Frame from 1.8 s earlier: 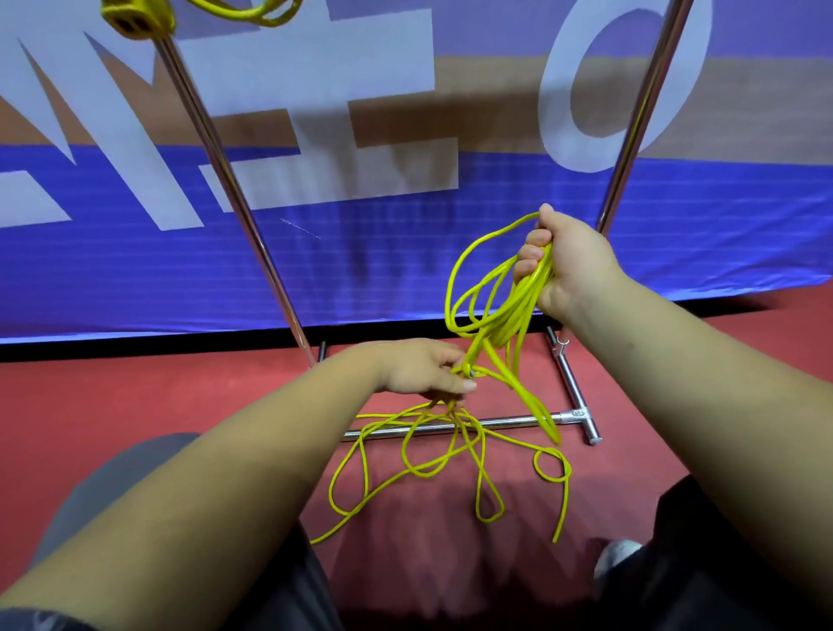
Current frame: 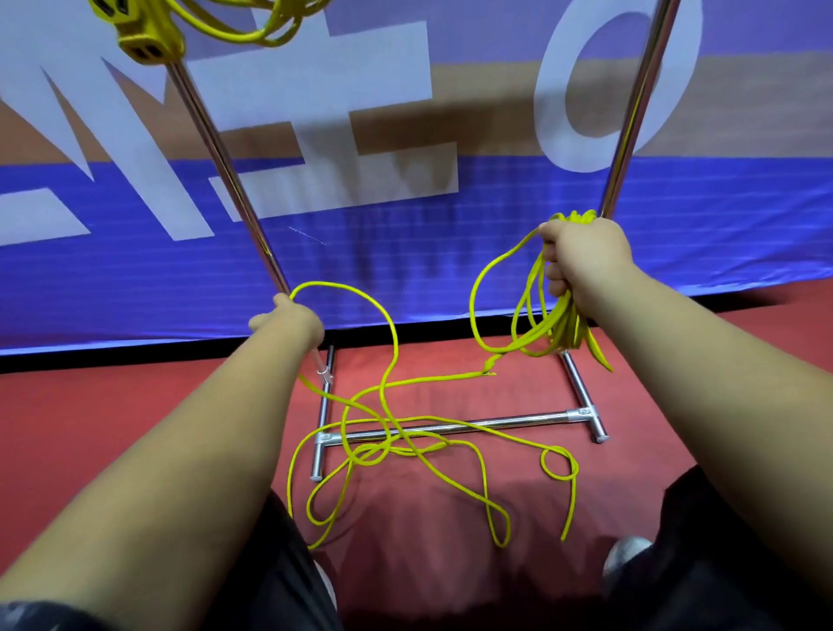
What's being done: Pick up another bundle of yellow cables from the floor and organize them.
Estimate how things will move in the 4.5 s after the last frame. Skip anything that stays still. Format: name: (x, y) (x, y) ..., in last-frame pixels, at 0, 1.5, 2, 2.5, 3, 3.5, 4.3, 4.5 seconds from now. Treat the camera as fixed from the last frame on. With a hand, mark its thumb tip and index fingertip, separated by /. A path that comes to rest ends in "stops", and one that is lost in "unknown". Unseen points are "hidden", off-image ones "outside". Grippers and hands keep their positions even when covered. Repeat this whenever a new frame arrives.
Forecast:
yellow cable bundle with plug: (553, 312) (531, 284) (541, 273) (502, 299) (494, 311) (520, 315) (525, 328) (517, 329)
left hand: (306, 340)/(279, 311) (453, 454)/(468, 451) (427, 346)/(404, 368) (459, 293)/(461, 283) (482, 319)/(455, 284) (445, 388)/(430, 355) (465, 294)/(438, 311) (482, 302)/(459, 334)
right hand: (543, 234)/(550, 236) (558, 203)/(562, 210) (550, 194)/(561, 215) (486, 267)/(507, 273) (471, 275)/(479, 295) (516, 240)/(517, 247) (497, 257)/(504, 262) (488, 262)/(497, 265)

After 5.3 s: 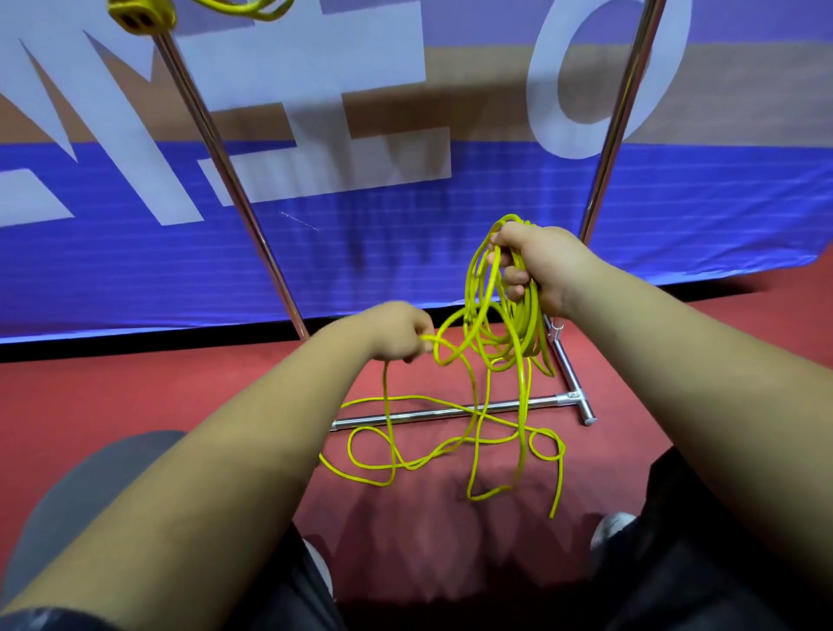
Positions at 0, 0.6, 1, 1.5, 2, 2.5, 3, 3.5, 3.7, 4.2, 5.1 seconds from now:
yellow cable bundle with plug: (505, 302) (528, 318) (520, 312) (496, 282) (506, 281) (500, 261) (511, 272) (514, 281) (512, 282) (506, 281) (454, 311)
left hand: (426, 347)/(420, 351) (334, 155)/(346, 158) (298, 290)/(288, 296) (461, 369)/(454, 376) (479, 345)/(466, 368) (392, 394)/(387, 398) (408, 223)/(410, 247) (373, 245)/(374, 255) (354, 224)/(361, 232) (331, 220)/(332, 211) (410, 212)/(412, 219)
right hand: (495, 243)/(492, 248) (500, 271)/(503, 283) (503, 252)/(503, 255) (505, 205)/(497, 220) (511, 197)/(502, 217) (535, 156)/(525, 183) (482, 220)/(503, 246) (495, 228)/(506, 235) (488, 226)/(497, 234) (482, 242)/(498, 251) (438, 253)/(444, 274)

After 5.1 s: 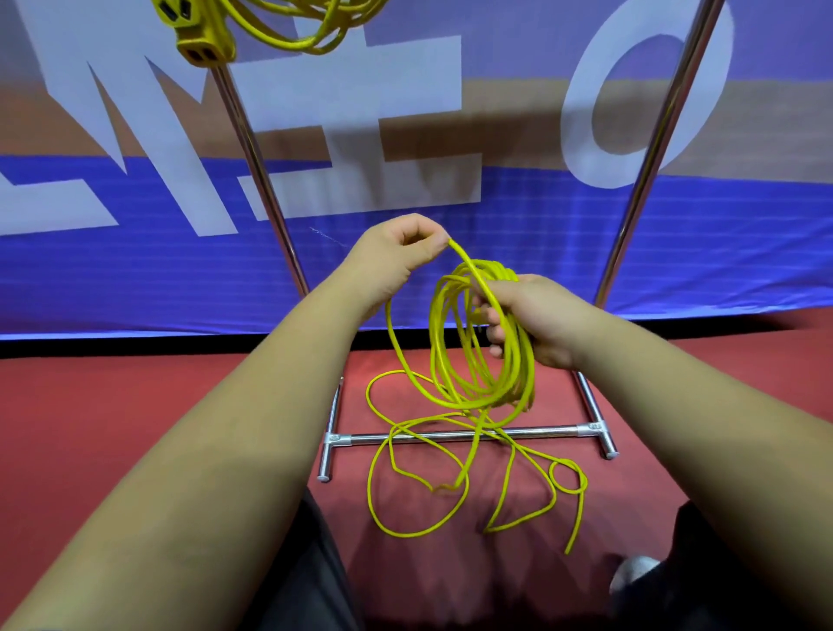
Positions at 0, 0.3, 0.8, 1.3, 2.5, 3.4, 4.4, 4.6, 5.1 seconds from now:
yellow cable bundle with plug: (482, 338) (492, 348) (490, 341) (498, 339) (526, 294) (568, 288) (554, 294) (531, 286) (528, 291)
left hand: (442, 239)/(444, 245) (442, 289)/(440, 266) (460, 287)/(462, 278) (458, 286)/(466, 276) (432, 410)/(449, 383) (443, 375)/(435, 380) (417, 259)/(430, 278) (413, 253)/(433, 268) (421, 260)/(436, 273)
right hand: (468, 280)/(474, 301) (476, 261)/(482, 293) (475, 289)/(493, 298) (485, 287)/(507, 295) (517, 249)/(537, 250) (561, 248)/(577, 246) (544, 256)/(565, 263) (531, 257)/(544, 260) (522, 265)/(537, 267)

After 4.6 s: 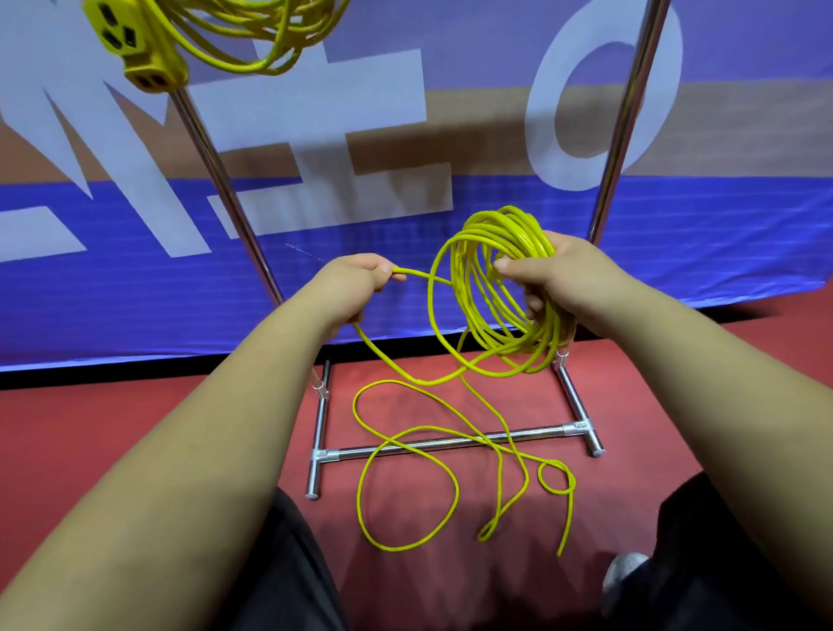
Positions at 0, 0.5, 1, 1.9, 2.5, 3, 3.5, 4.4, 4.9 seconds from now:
yellow cable bundle with plug: (501, 293) (498, 299) (475, 329) (476, 341) (471, 323) (479, 308) (515, 307) (533, 293) (489, 308)
left hand: (384, 266)/(405, 280) (391, 273)/(407, 285) (429, 240)/(429, 257) (447, 287)/(463, 271) (433, 272)/(452, 249) (446, 273)/(440, 272) (506, 468)/(505, 427) (380, 310)/(385, 319) (337, 285)/(348, 282)
right hand: (498, 265)/(511, 267) (490, 273)/(505, 274) (462, 276)/(474, 285) (457, 296)/(473, 295) (463, 288)/(441, 287) (476, 276)/(491, 274) (505, 261)/(510, 267) (521, 253)/(530, 256) (476, 278)/(487, 280)

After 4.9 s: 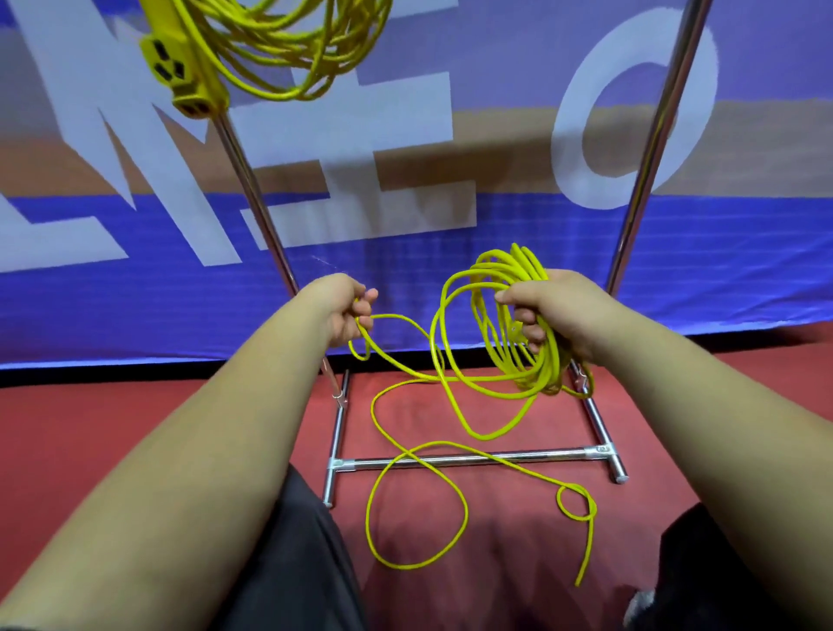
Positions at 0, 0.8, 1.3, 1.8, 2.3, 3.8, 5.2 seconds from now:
yellow cable bundle with plug: (510, 328) (536, 339) (517, 327) (480, 339) (519, 334) (496, 334) (555, 318)
left hand: (359, 299)/(370, 297) (413, 305)/(432, 294) (427, 306)/(452, 296) (425, 279)/(419, 272) (475, 373)/(486, 361) (462, 295)/(464, 291) (452, 431)/(453, 439)
right hand: (498, 298)/(509, 301) (524, 285)/(529, 293) (497, 299)/(491, 296) (485, 267)/(479, 298) (534, 238)/(525, 276) (485, 310)/(504, 307) (588, 282)/(606, 278)

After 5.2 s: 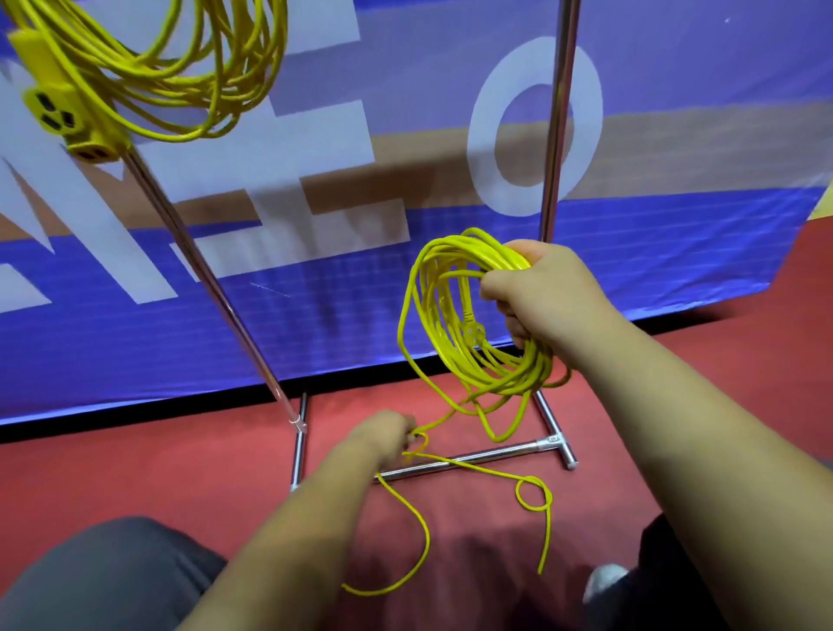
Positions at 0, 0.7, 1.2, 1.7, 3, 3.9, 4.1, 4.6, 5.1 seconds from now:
yellow cable bundle with plug: (479, 323) (455, 333) (417, 360) (443, 345) (462, 336) (458, 331) (452, 334) (459, 333) (469, 330)
left hand: (403, 441)/(405, 448) (386, 270)/(377, 294) (350, 309)/(361, 306) (436, 400)/(419, 417) (439, 405)/(429, 370) (392, 452)/(394, 435) (391, 491)/(397, 502) (331, 378)/(360, 362) (358, 319)/(356, 334)
right hand: (491, 289)/(503, 285) (462, 297)/(474, 303) (405, 312)/(400, 317) (429, 288)/(424, 294) (456, 261)/(449, 272) (459, 260)/(454, 269) (453, 260)/(447, 270) (444, 264)/(447, 275) (449, 297)/(458, 304)

